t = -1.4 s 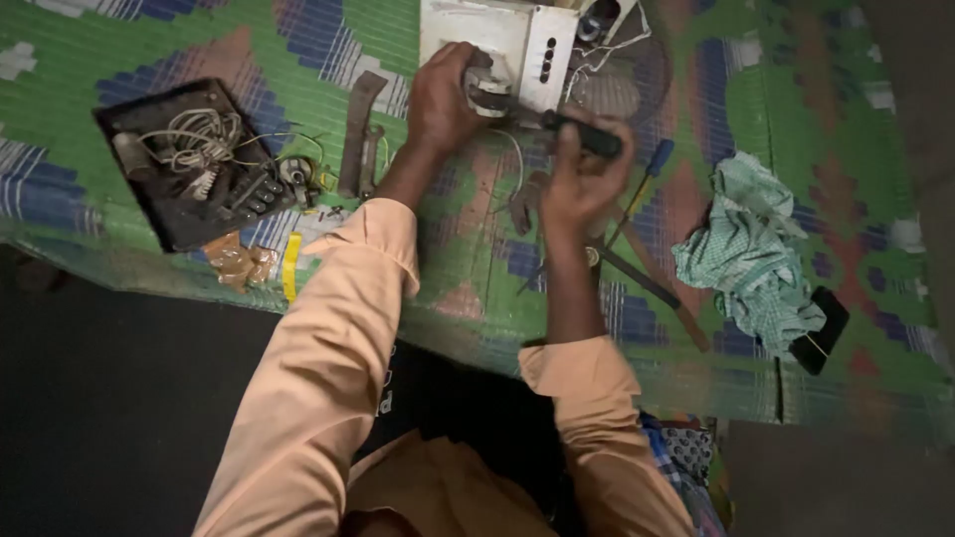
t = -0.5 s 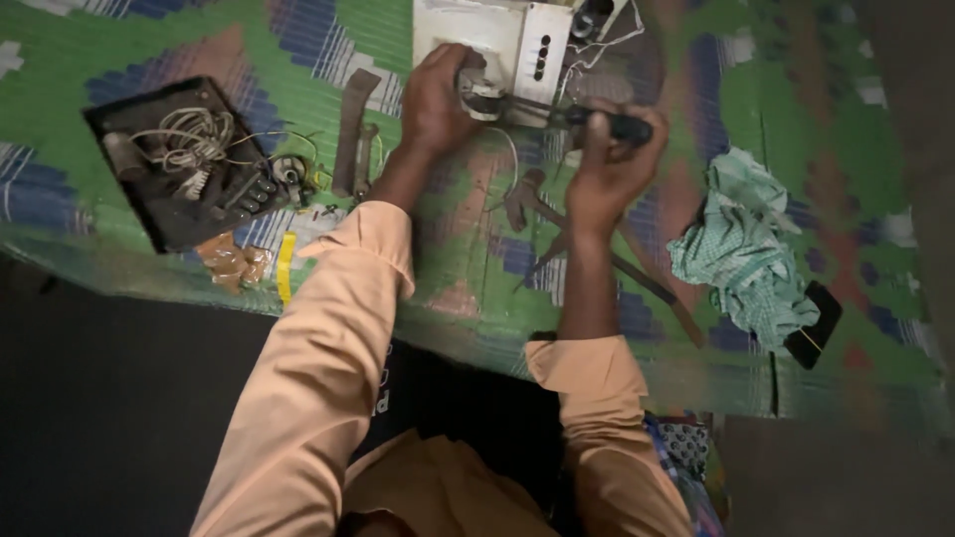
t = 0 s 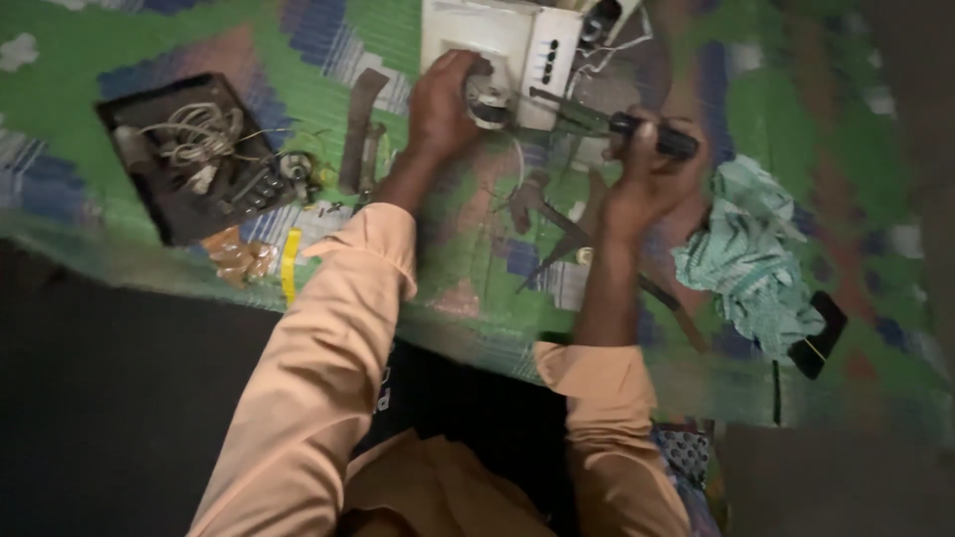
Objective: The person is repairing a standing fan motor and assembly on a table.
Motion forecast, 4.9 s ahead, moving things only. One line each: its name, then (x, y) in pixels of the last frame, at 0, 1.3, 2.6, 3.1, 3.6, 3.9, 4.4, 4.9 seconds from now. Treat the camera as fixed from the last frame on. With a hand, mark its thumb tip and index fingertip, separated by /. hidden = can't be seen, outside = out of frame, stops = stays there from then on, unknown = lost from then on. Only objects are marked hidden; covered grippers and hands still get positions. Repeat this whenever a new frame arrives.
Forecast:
white fan base with neck: (497, 57) (494, 59) (489, 50) (488, 45) (487, 46) (486, 42) (490, 38) (487, 46)
black-handled screwdriver: (621, 124) (561, 137) (567, 93) (534, 97) (509, 115) (499, 125) (493, 114) (487, 143)
left hand: (492, 105)/(481, 67) (486, 117)/(479, 75) (506, 100)/(478, 54) (500, 92)/(474, 50) (501, 103)/(476, 53) stops
right hand: (645, 127)/(666, 122) (578, 137)/(600, 134) (583, 98)/(606, 88) (545, 110)/(575, 94) (509, 129)/(514, 100) (506, 140)/(504, 120) (498, 131)/(497, 102) (492, 161)/(499, 153)

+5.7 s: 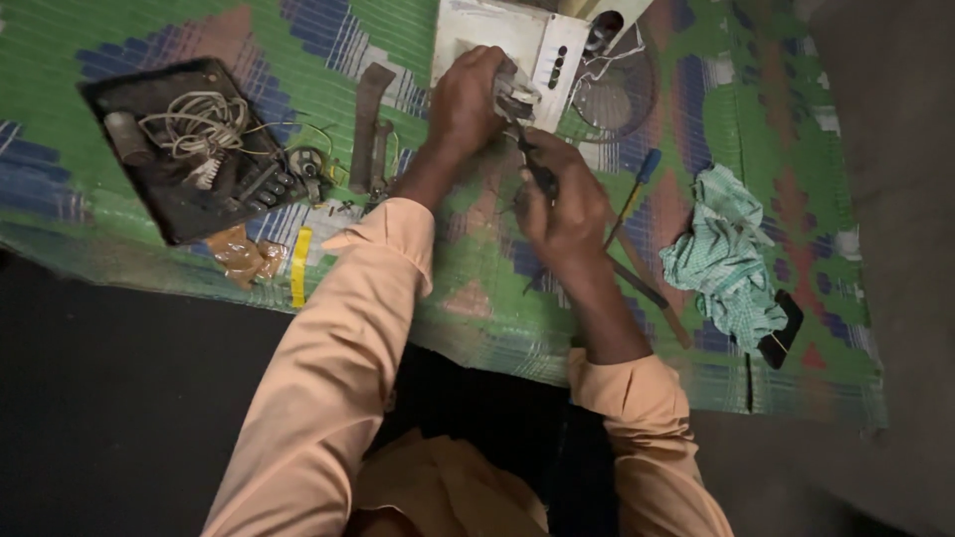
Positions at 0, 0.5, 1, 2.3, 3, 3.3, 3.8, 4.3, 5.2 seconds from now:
white fan base with neck: (510, 57) (510, 57) (510, 57) (573, 70) (555, 118) (519, 82) (517, 73) (530, 92) (481, 117)
black-handled screwdriver: (528, 154) (528, 159) (541, 159) (572, 232) (575, 236) (576, 242) (586, 240) (574, 238) (558, 235)
left hand: (508, 104)/(501, 69) (506, 102)/(506, 70) (516, 109)/(509, 73) (543, 119)/(570, 82) (528, 229)/(564, 196) (544, 135)/(553, 108) (565, 95)/(572, 47) (576, 71)/(561, 37) (493, 119)/(443, 63)
right hand: (532, 169)/(543, 153) (534, 177)/(547, 163) (546, 178)/(559, 165) (604, 235)/(598, 238) (599, 235)/(594, 233) (599, 238)/(596, 238) (606, 236)/(603, 233) (596, 236)/(595, 244) (583, 233)/(579, 232)

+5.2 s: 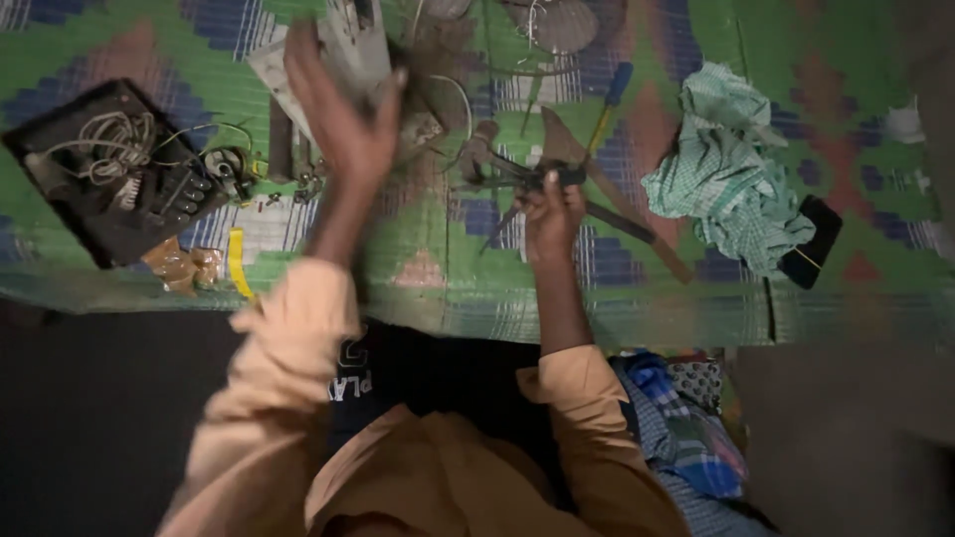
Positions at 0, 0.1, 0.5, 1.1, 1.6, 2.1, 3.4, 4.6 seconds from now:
white fan base with neck: (346, 72) (352, 91) (352, 91) (352, 91) (352, 91) (352, 91) (363, 93) (369, 87)
black-handled screwdriver: (525, 180) (528, 179) (518, 189) (511, 192) (524, 188) (524, 188) (550, 202) (478, 277)
left hand: (394, 67)/(304, 17) (399, 144)/(369, 117) (450, 218)/(441, 197) (431, 204)/(431, 200) (310, 268)/(304, 265) (142, 349)/(136, 370) (421, 59)/(385, 5) (471, 196)/(420, 120)
right hand: (552, 173)/(550, 172) (555, 174)/(551, 170) (545, 186)/(547, 176) (532, 188)/(535, 180) (545, 184)/(546, 175) (547, 184)/(547, 175) (576, 219)/(577, 205) (486, 306)/(495, 285)

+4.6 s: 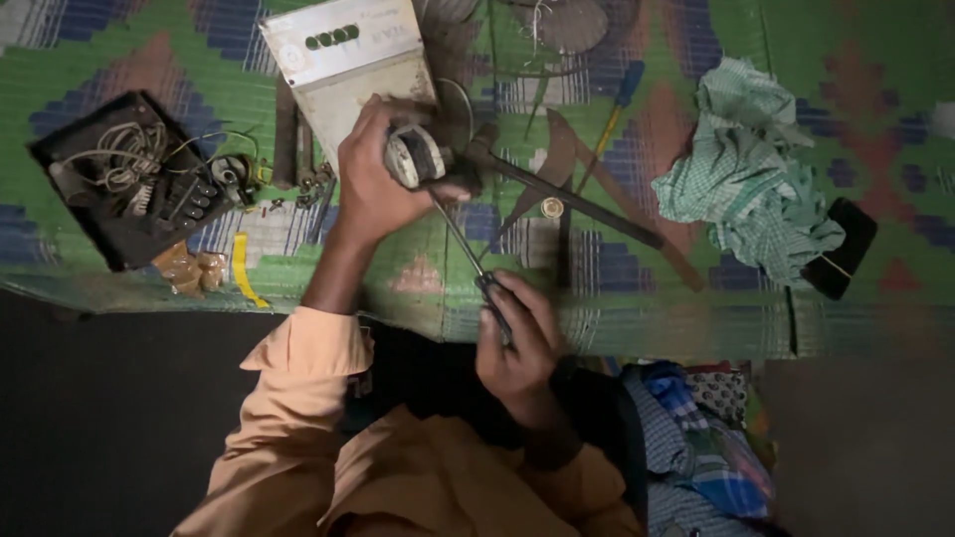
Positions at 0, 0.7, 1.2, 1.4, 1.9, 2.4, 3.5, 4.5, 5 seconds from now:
white fan base with neck: (361, 87) (360, 84) (361, 76) (358, 78) (361, 77) (360, 77) (359, 66) (380, 87) (379, 89)
black-handled screwdriver: (480, 276) (455, 221) (452, 227) (440, 213) (453, 225) (453, 229) (452, 228) (434, 222) (435, 251)
left hand: (474, 193)/(419, 117) (472, 182)/(418, 111) (468, 173)/(414, 108) (469, 175)/(415, 110) (471, 175)/(418, 113) (469, 173)/(416, 109) (466, 150)/(400, 89) (452, 166)/(421, 109) (450, 159)/(418, 112)
right hand: (489, 306)/(498, 285) (464, 263)/(460, 241) (469, 277)/(458, 255) (454, 258)/(445, 235) (470, 270)/(457, 244) (467, 275)/(457, 254) (473, 269)/(459, 249) (448, 283)/(440, 247) (450, 309)/(439, 270)

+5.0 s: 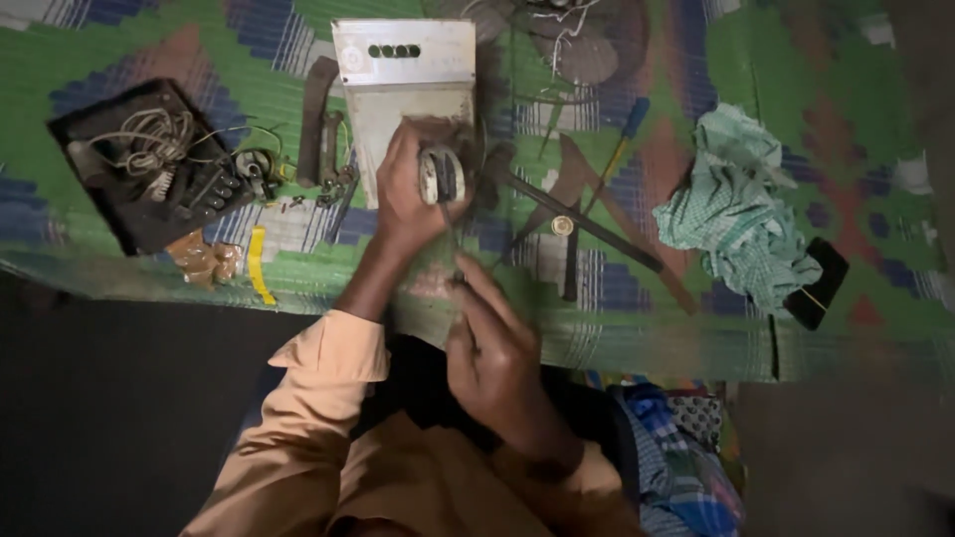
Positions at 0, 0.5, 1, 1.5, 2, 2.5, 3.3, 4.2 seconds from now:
black-handled screwdriver: (455, 260) (451, 258) (525, 169) (473, 166) (456, 181) (454, 186) (458, 181) (460, 180)
left hand: (466, 175)/(442, 129) (465, 177)/(438, 119) (458, 93)/(428, 46) (403, 114)/(355, 75) (405, 159)/(395, 130) (403, 154)/(394, 141) (133, 197)/(106, 198) (129, 222)/(104, 223)
right hand: (466, 316)/(458, 278) (465, 310)/(456, 277) (520, 217)/(549, 150) (480, 193)/(487, 165) (469, 206)/(472, 178) (476, 205)/(472, 181) stops

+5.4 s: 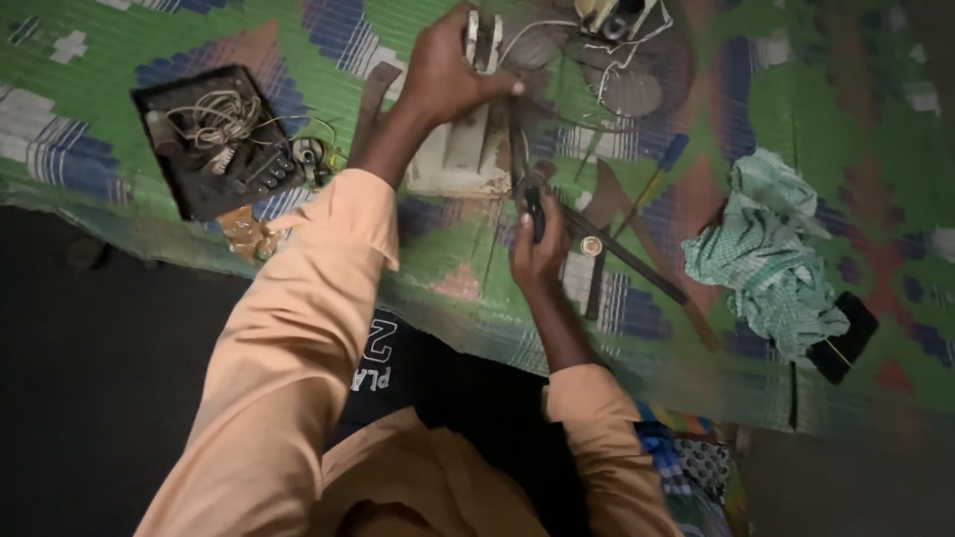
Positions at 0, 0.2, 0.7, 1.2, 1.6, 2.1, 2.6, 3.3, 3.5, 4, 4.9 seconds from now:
white fan base with neck: (466, 122) (458, 131) (430, 123) (418, 119) (400, 109) (387, 101) (385, 98) (399, 97) (410, 97) (441, 107) (427, 106)
black-handled screwdriver: (531, 188) (544, 193) (533, 201) (544, 191) (447, 221) (386, 200) (382, 187) (400, 188) (423, 183) (451, 202) (408, 207)
left hand: (518, 82)/(482, 14) (506, 92)/(481, 50) (407, 135)/(380, 91) (401, 124)/(369, 76) (367, 118)/(322, 58) (376, 116)/(327, 58) (379, 118)/(333, 56) (387, 117)/(346, 50) (416, 119)/(379, 50) (464, 134)/(439, 68) (437, 133)/(386, 36)
right hand: (529, 217)/(546, 195) (538, 214)/(556, 193) (527, 219)/(543, 197) (545, 220)/(556, 196) (459, 250)/(464, 211) (411, 227)/(403, 193) (402, 214)/(392, 178) (418, 215)/(412, 186) (440, 210)/(433, 178) (460, 233)/(459, 203) (411, 242)/(413, 195)

